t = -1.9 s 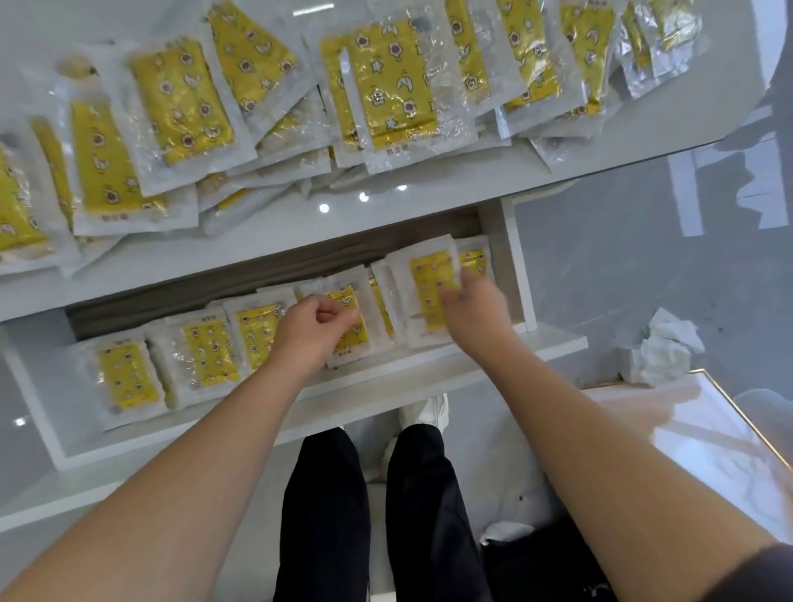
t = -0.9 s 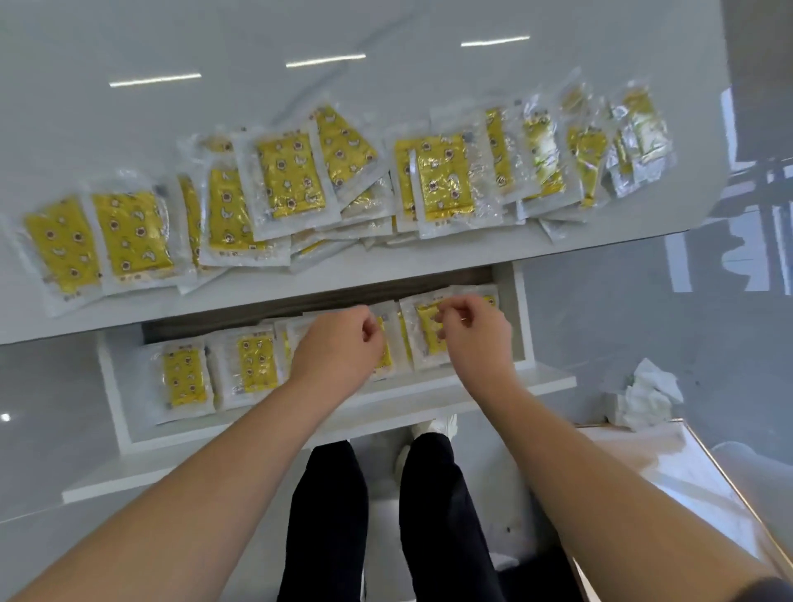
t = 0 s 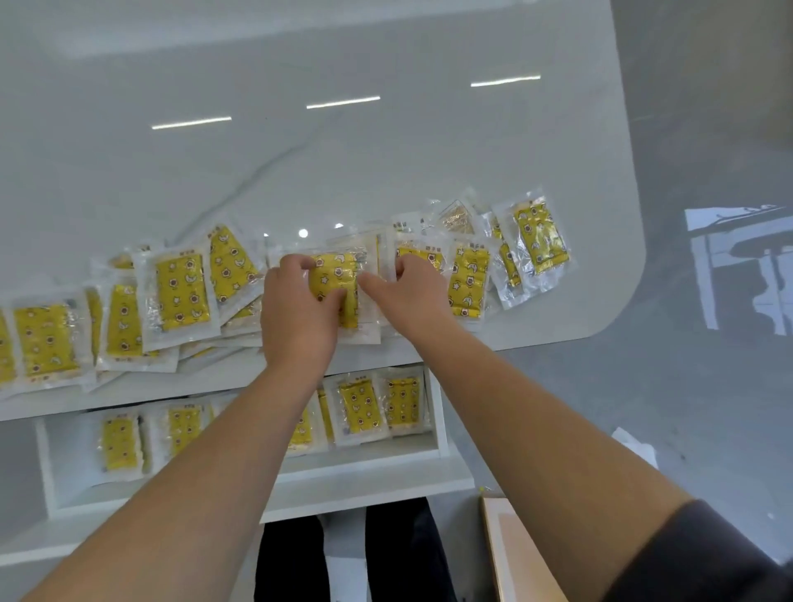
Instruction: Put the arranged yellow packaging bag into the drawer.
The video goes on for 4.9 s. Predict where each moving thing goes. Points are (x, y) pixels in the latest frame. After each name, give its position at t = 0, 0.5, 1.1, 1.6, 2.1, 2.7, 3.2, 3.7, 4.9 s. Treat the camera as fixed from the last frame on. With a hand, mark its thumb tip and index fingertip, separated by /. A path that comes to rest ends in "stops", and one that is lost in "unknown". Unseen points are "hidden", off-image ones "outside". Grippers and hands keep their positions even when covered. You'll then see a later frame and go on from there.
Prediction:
yellow patterned packet: (339, 288) (329, 280) (320, 267) (328, 267) (314, 280) (167, 450) (149, 483) (217, 462) (188, 456)
yellow patterned packet: hidden hidden (329, 217) (329, 216) (310, 216) (175, 392) (151, 429) (220, 419) (200, 417)
yellow patterned packet: (181, 289) (182, 277) (198, 260) (220, 242) (214, 238) (108, 446) (114, 479) (148, 464) hidden
yellow patterned packet: (230, 261) (230, 261) (231, 247) (245, 239) (208, 239) (89, 459) (95, 473) (91, 463) (117, 437)
left hand: (342, 281)/(312, 259) (223, 288)/(169, 281) (258, 250)/(182, 259) (260, 253)/(208, 237) (192, 253)/(191, 238) (105, 441)/(143, 411) (78, 483)/(152, 453) (113, 463)/(89, 439) (103, 461)/(77, 430)
right hand: (362, 273)/(388, 284) (345, 270)/(356, 272) (338, 262)/(346, 260) (343, 268)/(346, 261) (323, 281)/(319, 251) (147, 455)/(169, 416) (136, 486)/(133, 470) (206, 451)/(216, 439) (151, 444)/(221, 416)

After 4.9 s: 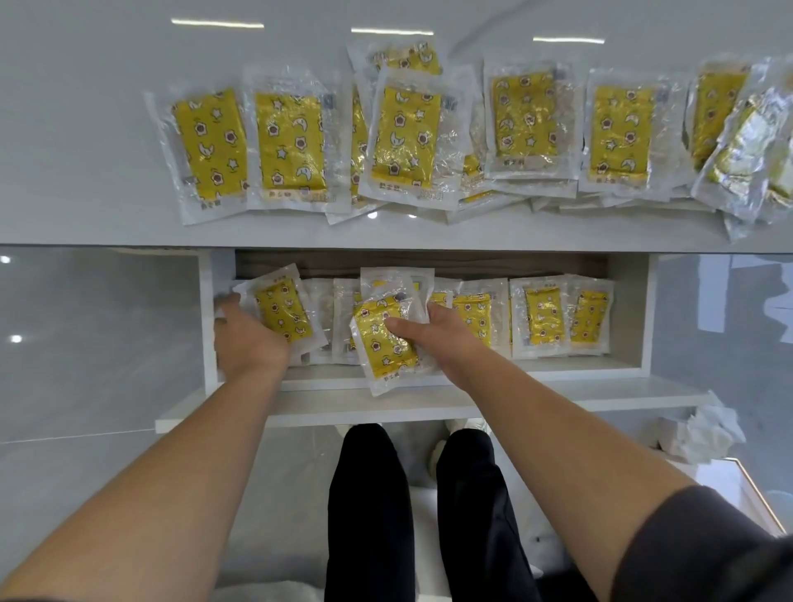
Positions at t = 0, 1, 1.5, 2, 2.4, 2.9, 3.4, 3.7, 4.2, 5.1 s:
yellow patterned packet: (384, 338) (351, 327) (329, 327) (321, 320) stops
yellow patterned packet: (399, 295) (387, 292) (381, 309) (434, 323) (526, 318) (532, 318) stops
yellow patterned packet: (743, 149) (743, 149) (743, 149) (743, 149) (743, 149) (743, 149) (743, 149) (743, 149) (743, 149) (726, 218)
left hand: (268, 335)/(235, 296) (312, 309)/(297, 273) (305, 309)/(306, 293) (285, 318)/(283, 308) (404, 310)/(409, 305) (578, 270)/(585, 275) (780, 134)/(787, 57) outside outside outside/(780, 154)
right hand: (373, 309)/(402, 304) (356, 317)/(383, 305) (384, 304)/(382, 306) (446, 321)/(446, 323) (548, 313)/(539, 315) (663, 257)/(647, 265) outside outside outside outside

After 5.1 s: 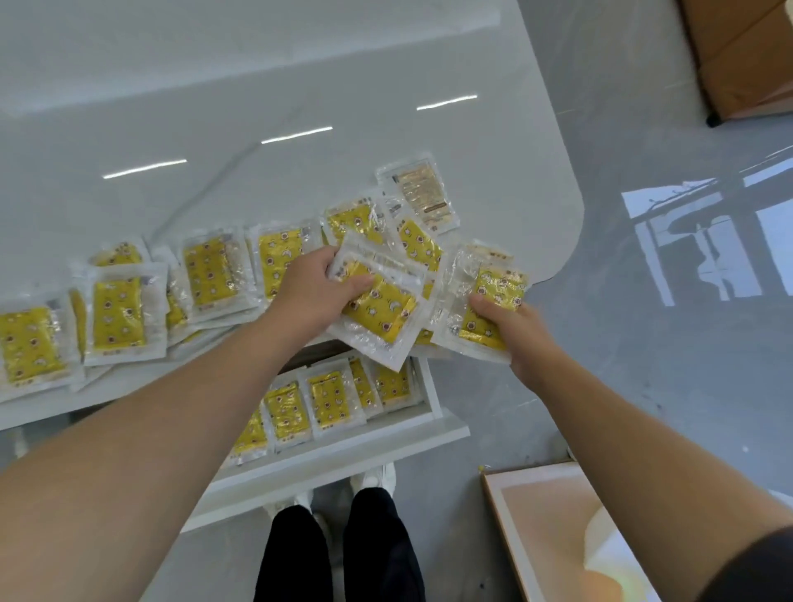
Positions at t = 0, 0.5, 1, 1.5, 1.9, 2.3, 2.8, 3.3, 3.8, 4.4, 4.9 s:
small bunch of yellow packets: (491, 304) (375, 432) (393, 380) (385, 379) stops
yellow patterned packet: (378, 304) (279, 447) (283, 407) (278, 418) (274, 415) (313, 394) (315, 400) (315, 400) (315, 400) hidden hidden
yellow patterned packet: hidden hidden (264, 442) (252, 454) (249, 449) (251, 431) (243, 424) (262, 400) (293, 436) (303, 403) (333, 398)
yellow patterned packet: hidden hidden hidden hidden hidden (254, 434) (248, 424) (251, 399) (256, 422) (224, 428) (227, 429)
left hand: (374, 273)/(363, 265) (282, 427)/(275, 409) (278, 392)/(270, 387) (274, 402)/(265, 399) (257, 385)/(260, 394) (227, 403)/(229, 400) (216, 398)/(215, 395) (238, 406)/(236, 406) (260, 419)/(232, 396) (208, 426)/(208, 421) (237, 414)/(224, 424)
right hand: (465, 298)/(468, 297) (357, 440)/(355, 429) (380, 386)/(388, 383) (410, 389)/(420, 374) (276, 427)/(297, 414) (328, 406)/(337, 406) (353, 404)/(359, 410) (270, 380)/(259, 401) (260, 408)/(251, 417) (292, 391)/(304, 383) (317, 391)/(322, 402)

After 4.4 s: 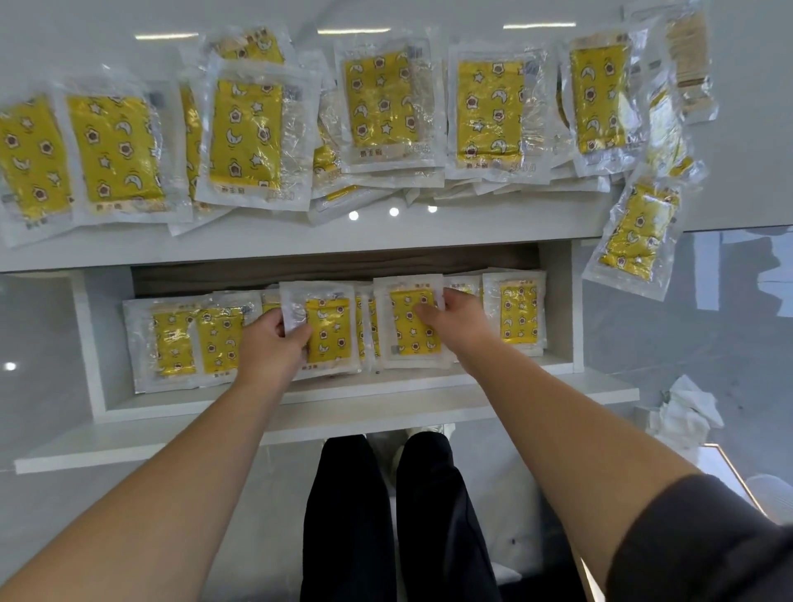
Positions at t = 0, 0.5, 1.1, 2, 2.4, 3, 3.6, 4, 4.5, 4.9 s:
yellow patterned packet: (414, 320) (450, 319) stops
yellow patterned packet: (326, 329) (342, 330) hidden hidden hidden hidden hidden hidden hidden hidden
yellow patterned packet: (639, 230) (639, 230) (650, 219) (681, 255) (471, 350) (263, 339) (306, 337) hidden hidden hidden
yellow patterned packet: (601, 98) (601, 98) (601, 98) (672, 137) (340, 330) (198, 343) (180, 342) (180, 342) hidden hidden
yellow patterned packet: (668, 137) (668, 137) (668, 137) (668, 137) (668, 137) (668, 137) (668, 137) (656, 140) (626, 174) (695, 120)
yellow patterned packet: hidden hidden hidden (622, 88) (622, 88) (622, 88) (622, 88) (622, 88) (623, 95) (669, 79)
left hand: (309, 322)/(308, 317) (354, 314)/(341, 323) (582, 222)/(583, 229) (673, 84)/(671, 88) (351, 286)/(350, 293) (186, 304)/(196, 303) (287, 314)/(292, 324) (537, 192)/(536, 204) (631, 77)/(630, 0) (701, 22)/(704, 22)
right hand: (418, 301)/(423, 296) (454, 306)/(460, 321) (655, 239)/(641, 256) (672, 268)/(643, 258) (477, 356)/(473, 350) (297, 341)/(300, 345) (419, 289)/(428, 319) (633, 191)/(644, 183) (641, 153)/(683, 128) (748, 80)/(724, 78)

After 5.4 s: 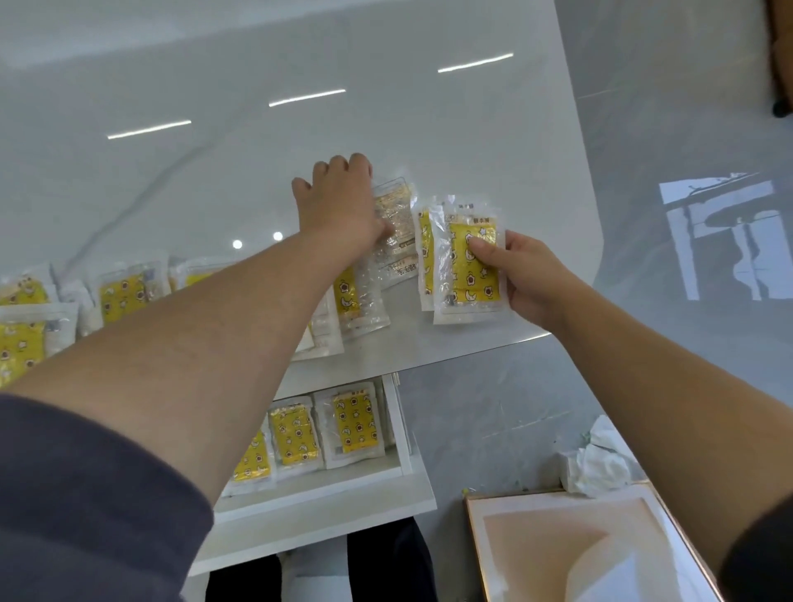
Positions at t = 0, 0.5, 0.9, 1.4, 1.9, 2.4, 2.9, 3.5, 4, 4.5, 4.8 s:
yellow patterned packet: (473, 262) (512, 242) (472, 276) (433, 273) (468, 259) (465, 279) (281, 409) (169, 487) (213, 454) (189, 465) (212, 454)
yellow patterned packet: (434, 252) (488, 209) (437, 254) (404, 262) (418, 249) (414, 271) (194, 425) (100, 470) (150, 434) (130, 440) (160, 425)
yellow patterned packet: (393, 230) (428, 218) (400, 270) (372, 278) (378, 314) (383, 352) (122, 447) (54, 551) (46, 494) (28, 504) (28, 504)
yellow patterned packet: (348, 292) (348, 292) (348, 292) (343, 272) (367, 269) (380, 285) (164, 437) (88, 522) (142, 472) (111, 485) (113, 477)
left hand: (393, 217)/(367, 169) (439, 229)/(434, 226) (412, 322)/(420, 327) (334, 303)/(331, 215) (370, 225)/(363, 222) (387, 224)/(377, 229) (91, 375)/(125, 400) (48, 504)/(49, 495) (6, 468)/(29, 457) (86, 473)/(100, 453) (88, 473)/(87, 471)
right hand: (470, 244)/(459, 240) (516, 220)/(480, 210) (471, 262)/(444, 257) (421, 256)/(409, 257) (462, 241)/(449, 235) (450, 263)/(432, 257) (207, 425)/(206, 405) (100, 505)/(109, 493) (146, 469)/(164, 449) (126, 480)/(137, 461) (153, 466)/(169, 446)

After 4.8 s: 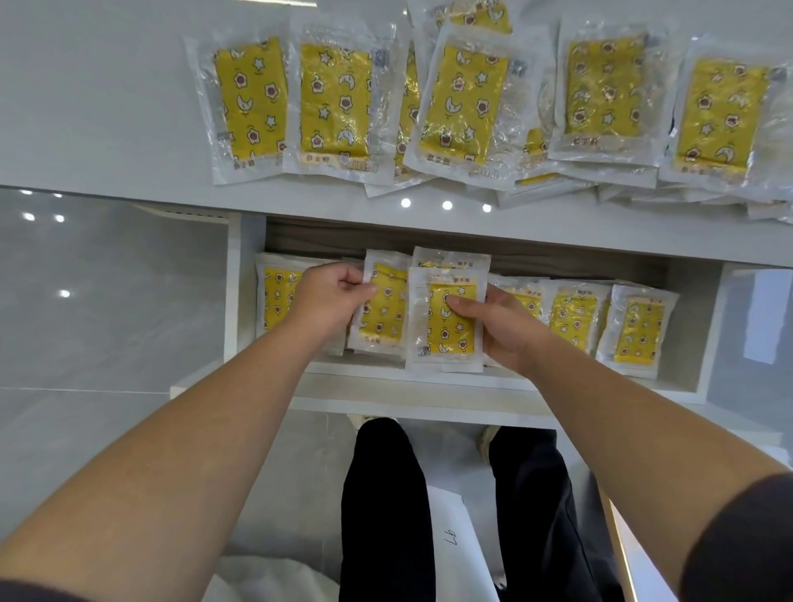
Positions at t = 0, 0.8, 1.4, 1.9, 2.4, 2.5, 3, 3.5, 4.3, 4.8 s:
yellow patterned packet: (451, 319) (490, 327) (521, 326) (550, 335) (564, 345) (571, 345) (605, 332) (582, 327) (650, 313) (650, 313)
yellow patterned packet: (446, 263) (472, 271) (486, 293) (509, 312) (513, 320) (517, 320) (515, 320) (500, 322) stops
yellow patterned packet: (385, 302) (360, 305) stops
left hand: (376, 286)/(371, 284) (458, 303)/(458, 301) (461, 299)/(441, 305) (443, 296)/(415, 266) (495, 294)/(502, 268) (507, 298)/(511, 264) (491, 277)/(497, 277) (483, 278)/(485, 261) (692, 156)/(669, 106) (687, 112)/(669, 72)
right hand: (446, 302)/(444, 290) (488, 309)/(480, 299) (521, 312)/(517, 303) (543, 318)/(544, 307) (566, 332)/(566, 326) (576, 332)/(572, 326) (611, 315)/(612, 309) (607, 306)/(626, 318) outside (768, 108)/(748, 118)

